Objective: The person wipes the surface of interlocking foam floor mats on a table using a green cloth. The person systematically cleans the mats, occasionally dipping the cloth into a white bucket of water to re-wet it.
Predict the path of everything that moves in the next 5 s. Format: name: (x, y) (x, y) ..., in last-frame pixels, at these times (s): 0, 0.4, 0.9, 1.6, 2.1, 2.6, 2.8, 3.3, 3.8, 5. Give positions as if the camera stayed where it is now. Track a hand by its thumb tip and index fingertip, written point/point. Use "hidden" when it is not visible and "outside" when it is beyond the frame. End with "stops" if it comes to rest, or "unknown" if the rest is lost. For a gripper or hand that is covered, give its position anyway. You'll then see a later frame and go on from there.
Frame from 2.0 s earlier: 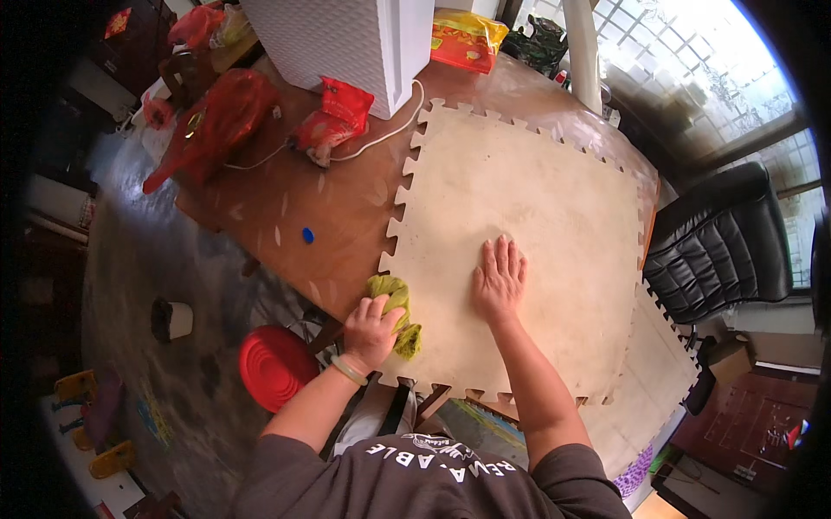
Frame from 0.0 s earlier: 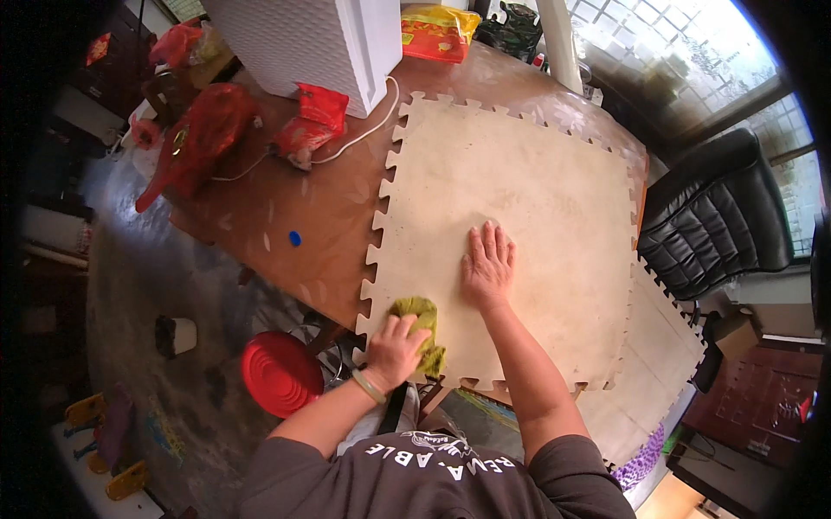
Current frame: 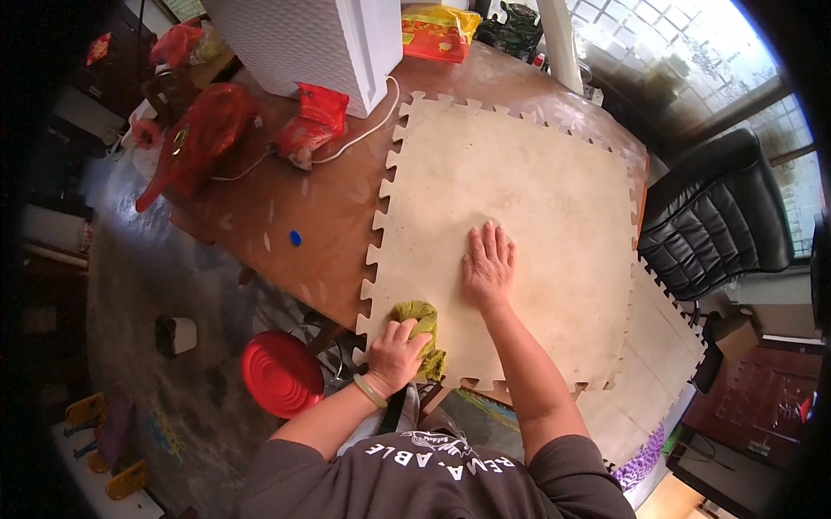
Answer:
green cloth: (418, 333) (457, 237) (438, 248) (449, 170) (410, 268) (448, 185) (453, 164) (423, 262) (410, 260) (511, 310)
left hand: (417, 348)/(429, 332) (455, 242)/(464, 228) (436, 262)/(442, 245) (448, 175)/(451, 161) (410, 283)/(417, 265) (445, 188)/(449, 173) (452, 167)/(453, 153) (428, 272)/(430, 255) (382, 243)/(413, 235) (483, 269)/(489, 241)

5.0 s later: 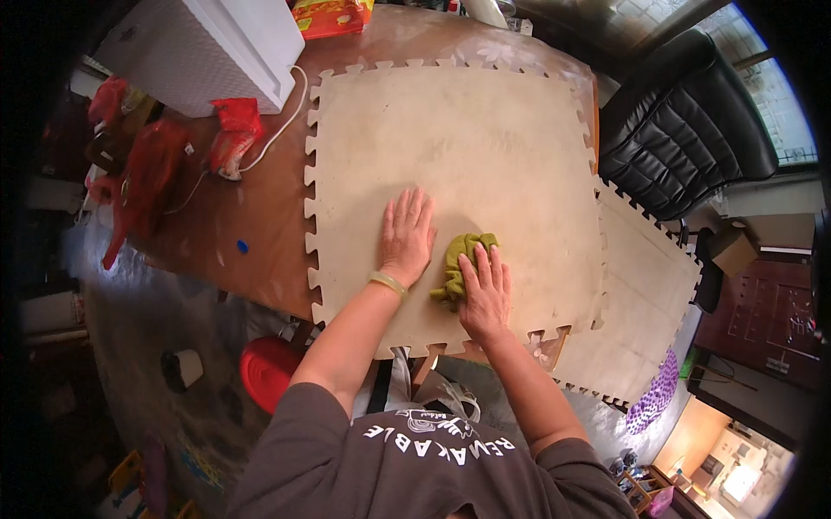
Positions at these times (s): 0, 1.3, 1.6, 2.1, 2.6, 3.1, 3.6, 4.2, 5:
green cloth: (467, 263) (448, 180) (430, 158) (424, 172) (447, 239) (479, 208) (493, 127) (484, 154) (508, 157)
left hand: (430, 228)/(429, 198) (431, 237)/(422, 203) (430, 239)/(424, 210) (411, 235)/(407, 198) (400, 234)/(395, 190) (445, 202)/(454, 174) stops
right hand: (471, 294)/(464, 256) (460, 199)/(449, 167) (443, 178)/(433, 149) (430, 184)/(423, 158) (457, 257)/(449, 228) (483, 236)/(487, 199) (494, 145)/(499, 117) (490, 172)/(495, 142) (510, 171)/(522, 143)

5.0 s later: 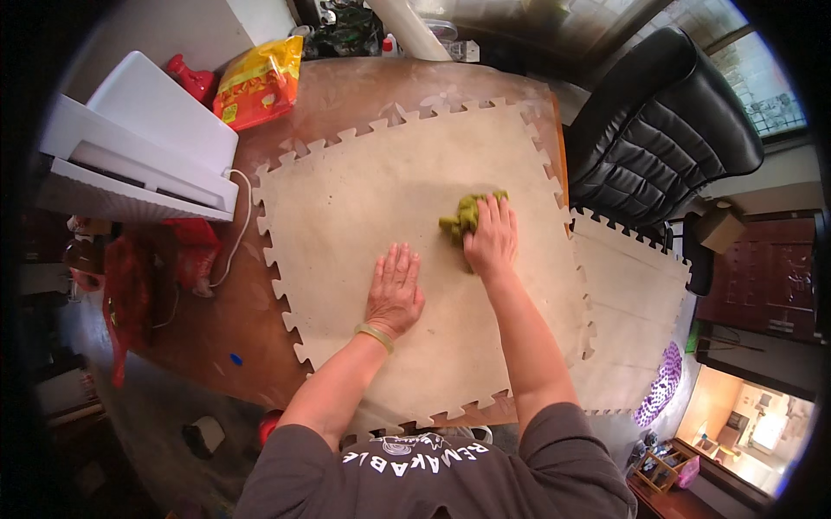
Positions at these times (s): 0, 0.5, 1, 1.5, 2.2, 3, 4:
green cloth: (471, 218) (476, 280) (494, 175) (501, 215) (474, 250) (440, 247) (434, 204)
right hand: (475, 232)/(483, 200) (476, 301)/(484, 265) (490, 195)/(504, 167) (501, 229)/(514, 200) (477, 269)/(482, 232) (445, 267)/(444, 230) (440, 218)/(441, 187)

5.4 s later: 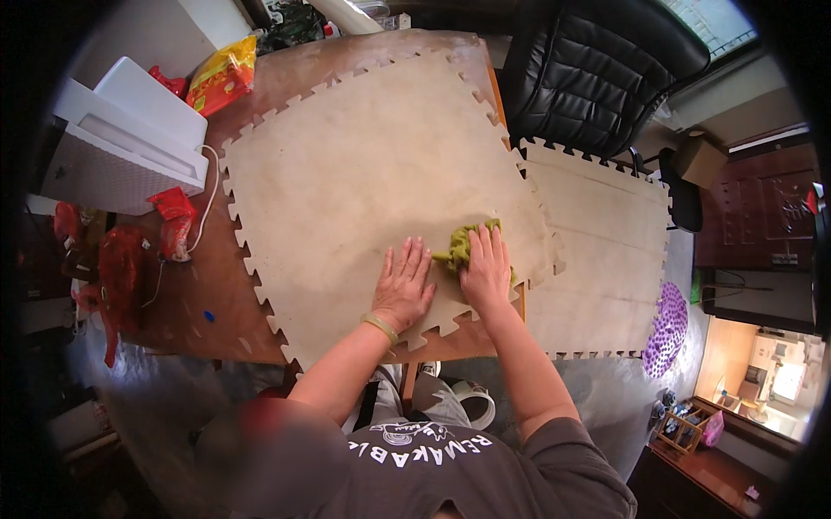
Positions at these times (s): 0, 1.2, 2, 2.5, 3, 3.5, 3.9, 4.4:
green cloth: (469, 247) (503, 241) (510, 224) (515, 233) (519, 214) (519, 209) (472, 249) (466, 257)
right hand: (470, 263)/(473, 229) (497, 255)/(510, 228) (510, 228)/(523, 210) (518, 237)/(534, 218) (516, 225)/(532, 204) (519, 217)/(534, 197) (474, 267)/(480, 235) (467, 265)/(469, 234)

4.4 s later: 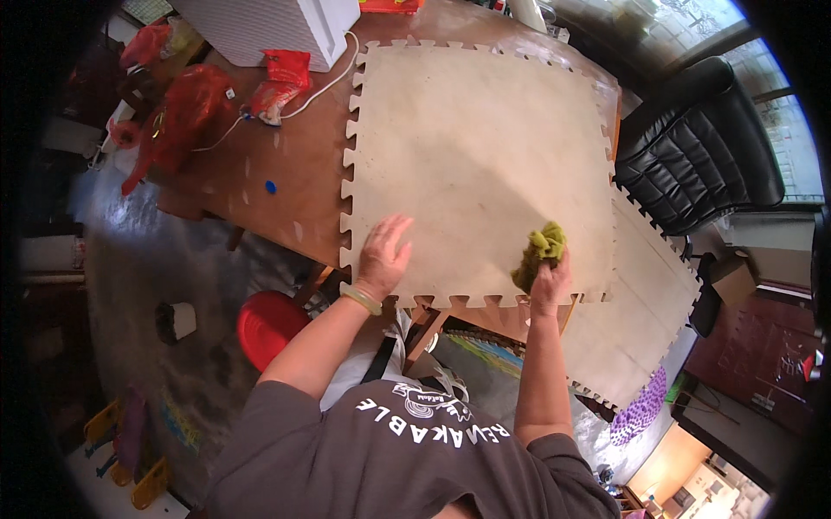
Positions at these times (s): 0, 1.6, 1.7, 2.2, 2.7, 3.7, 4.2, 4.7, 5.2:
green cloth: (541, 252) (486, 180) (499, 147) (477, 252) (498, 128) (450, 123) (451, 211) (444, 161) (433, 140)
right hand: (539, 259)/(553, 235) (494, 194)/(496, 167) (506, 154)/(507, 133) (486, 270)/(485, 238) (505, 135)/(505, 113) (455, 129)/(454, 105) (453, 232)/(452, 198) (450, 175)/(445, 144) (437, 151)/(437, 122)

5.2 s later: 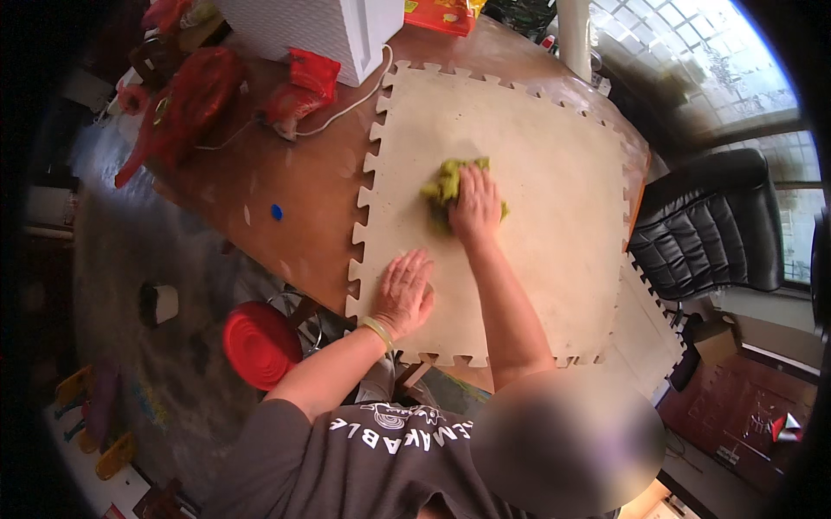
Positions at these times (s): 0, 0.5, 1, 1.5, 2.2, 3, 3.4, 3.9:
green cloth: (456, 187) (457, 279) (432, 159) (476, 288) (423, 348) (408, 229) (419, 211) (449, 281)
beige interlocking foam mat: (503, 210) (503, 210) (503, 210) (503, 210) (503, 210) (508, 224) (513, 220) (516, 249)
left hand: (425, 293)/(429, 263) (414, 293)/(420, 279) (418, 292)/(422, 284) (375, 263)/(375, 247) (386, 283)/(392, 261) (374, 290)/(385, 258) (400, 308)/(411, 280) (415, 324)/(426, 317)
right hand: (457, 198)/(464, 169) (463, 288)/(461, 253) (438, 163)/(439, 134) (483, 303)/(476, 271) (422, 357)/(415, 337) (413, 224)/(404, 201) (423, 212)/(411, 186) (453, 294)/(442, 269)

